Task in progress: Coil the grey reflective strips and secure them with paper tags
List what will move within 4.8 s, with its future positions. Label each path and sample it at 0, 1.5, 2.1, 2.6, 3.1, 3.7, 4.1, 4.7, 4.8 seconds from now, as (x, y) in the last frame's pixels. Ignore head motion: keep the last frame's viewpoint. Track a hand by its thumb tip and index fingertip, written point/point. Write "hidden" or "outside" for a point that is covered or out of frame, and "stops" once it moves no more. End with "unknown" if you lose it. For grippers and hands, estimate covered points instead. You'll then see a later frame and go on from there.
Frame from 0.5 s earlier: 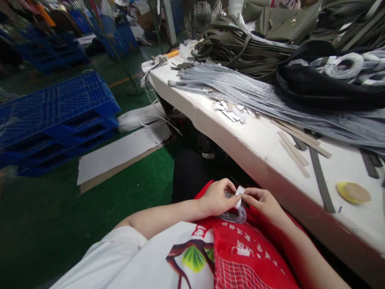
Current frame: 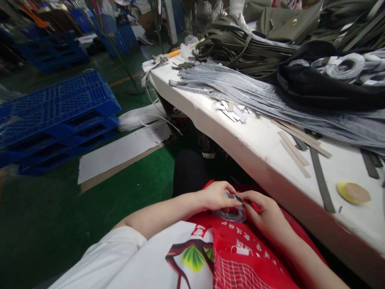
grey reflective strip: (232, 213) (266, 195) (263, 191) (252, 182) (249, 181) (269, 166) hidden hidden hidden
white paper tag: (233, 197) (263, 200) (260, 196) (251, 187) (246, 187) hidden hidden hidden hidden
left hand: (243, 207)/(237, 196) (267, 195)/(256, 186) (261, 193)/(252, 183) (249, 184)/(244, 176) (251, 179)/(245, 180) (248, 178)/(250, 174) (241, 177)/(241, 176) (234, 180)/(234, 180) (234, 181)/(234, 181)
right hand: (242, 203)/(236, 200) outside (333, 212)/(329, 212) (258, 195)/(259, 204) (246, 193)/(244, 197) (269, 171)/(263, 169) (356, 91)/(349, 99) (296, 131)/(294, 129) (295, 132)/(293, 130)

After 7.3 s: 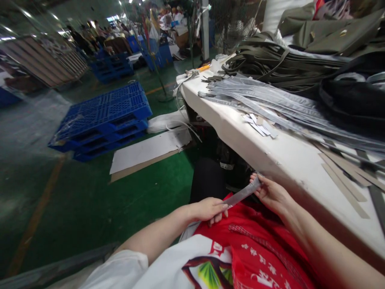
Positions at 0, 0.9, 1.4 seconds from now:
grey reflective strip: (241, 195) (248, 209) (271, 201)
left hand: (231, 204)/(227, 218) (253, 204)/(243, 217) (278, 193)/(272, 213)
right hand: (257, 179)/(255, 176) (249, 213)/(248, 212) (271, 198)/(261, 194)

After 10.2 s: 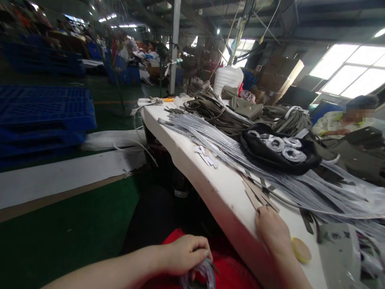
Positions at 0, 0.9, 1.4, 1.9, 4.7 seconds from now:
grey reflective strip: (200, 274) (199, 278) outside (203, 288) (234, 252)
white paper tag: hidden hidden (211, 270) (214, 258) (230, 263)
left hand: (211, 254)/(210, 263) (207, 248)/(211, 258) (212, 262)/(210, 271) (213, 264)/(211, 271) (233, 264)/(234, 253)
right hand: (259, 211)/(258, 214) (213, 280)/(215, 288) (214, 257)/(217, 266) (208, 250)/(208, 262) outside

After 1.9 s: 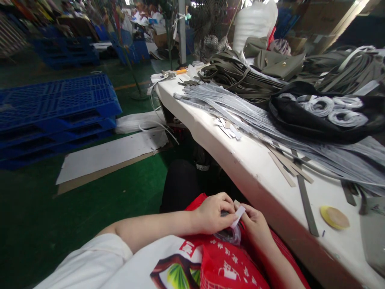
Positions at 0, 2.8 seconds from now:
grey reflective strip: (230, 233) (259, 211)
white paper tag: (238, 214) (254, 219)
left hand: (238, 218)/(236, 223) (257, 220)/(258, 212)
right hand: (233, 208)/(232, 217) (369, 264)/(348, 260)

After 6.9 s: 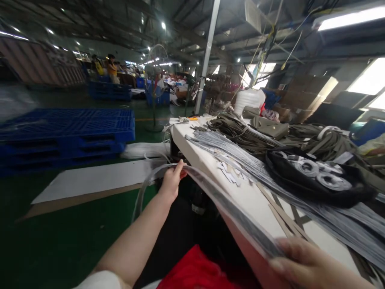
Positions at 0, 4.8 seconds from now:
grey reflective strip: (218, 195) (217, 179)
left hand: (186, 162)/(188, 170) (206, 178)/(216, 184)

